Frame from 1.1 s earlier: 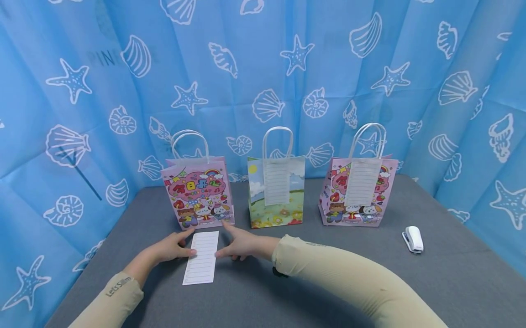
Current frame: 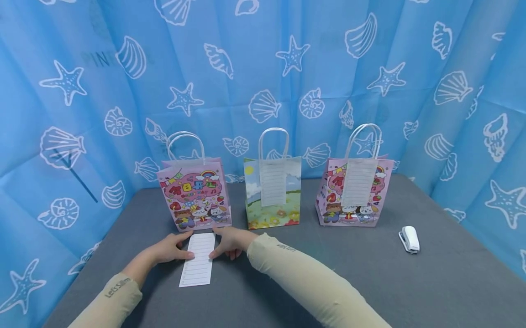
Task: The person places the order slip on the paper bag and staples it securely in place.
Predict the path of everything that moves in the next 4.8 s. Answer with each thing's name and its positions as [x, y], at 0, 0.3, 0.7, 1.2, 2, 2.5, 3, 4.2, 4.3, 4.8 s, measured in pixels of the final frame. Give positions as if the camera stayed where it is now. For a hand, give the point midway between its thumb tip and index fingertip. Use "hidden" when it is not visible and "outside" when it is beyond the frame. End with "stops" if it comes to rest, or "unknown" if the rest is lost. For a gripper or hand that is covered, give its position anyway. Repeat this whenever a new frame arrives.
white lined order slip: [198, 260] [198, 260] [197, 260] [197, 261] [196, 261] [197, 257] [203, 240] [196, 205] [196, 202] [194, 196]
left hand: [199, 244] [199, 245] [199, 246] [197, 250] [193, 235] [193, 228] [191, 217] [182, 192] [181, 189] [178, 180]
right hand: [216, 244] [216, 245] [215, 246] [213, 245] [215, 234] [215, 228] [214, 215] [209, 186] [208, 184] [205, 176]

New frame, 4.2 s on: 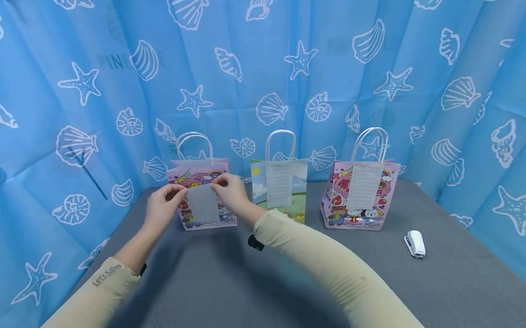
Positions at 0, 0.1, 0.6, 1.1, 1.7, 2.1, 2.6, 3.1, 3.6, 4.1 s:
white lined order slip: [204, 204] [203, 200] [201, 195] [203, 191] stops
left hand: [191, 191] [190, 188] [186, 179] [183, 163] [197, 167] stops
right hand: [216, 186] [215, 184] [213, 176] [214, 170] [215, 168] [216, 159] [215, 166] [216, 166] [224, 160] [241, 163]

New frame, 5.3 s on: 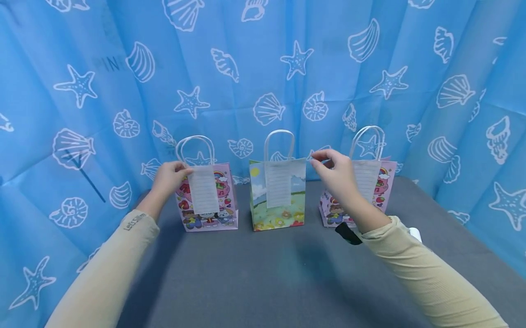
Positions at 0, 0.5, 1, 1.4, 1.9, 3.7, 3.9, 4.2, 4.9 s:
white stapler: [414, 238] [414, 238] [414, 238] [414, 238] [414, 238] hidden hidden hidden [407, 205]
right hand: [317, 159] [336, 161] [354, 166] [374, 172] [396, 182] unknown

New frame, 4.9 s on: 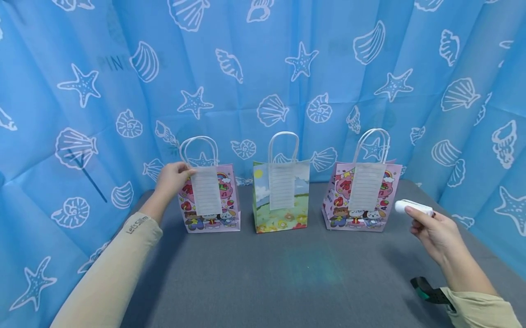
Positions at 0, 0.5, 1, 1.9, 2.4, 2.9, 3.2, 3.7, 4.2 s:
white stapler: [413, 209] [400, 205] [380, 202] [355, 206] [343, 200] [334, 196] [327, 194] [314, 188] [304, 184]
right hand: [415, 209] [400, 200] [388, 192] [352, 201] [344, 194] [335, 191] [329, 188] [316, 182] [306, 179]

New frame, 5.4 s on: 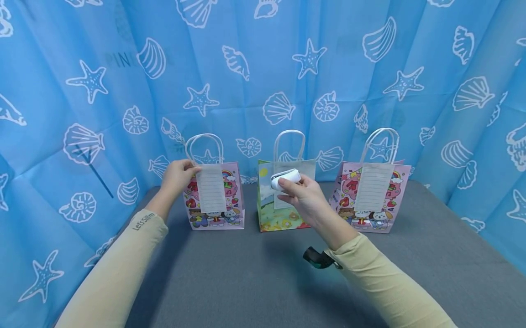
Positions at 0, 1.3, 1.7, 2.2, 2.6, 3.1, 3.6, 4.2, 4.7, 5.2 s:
white stapler: [285, 179] [248, 171] [238, 169] [226, 169] [215, 166] [205, 164] [203, 161] [202, 165] stops
right hand: [287, 176] [248, 171] [237, 170] [225, 170] [213, 168] [205, 165] [204, 167] stops

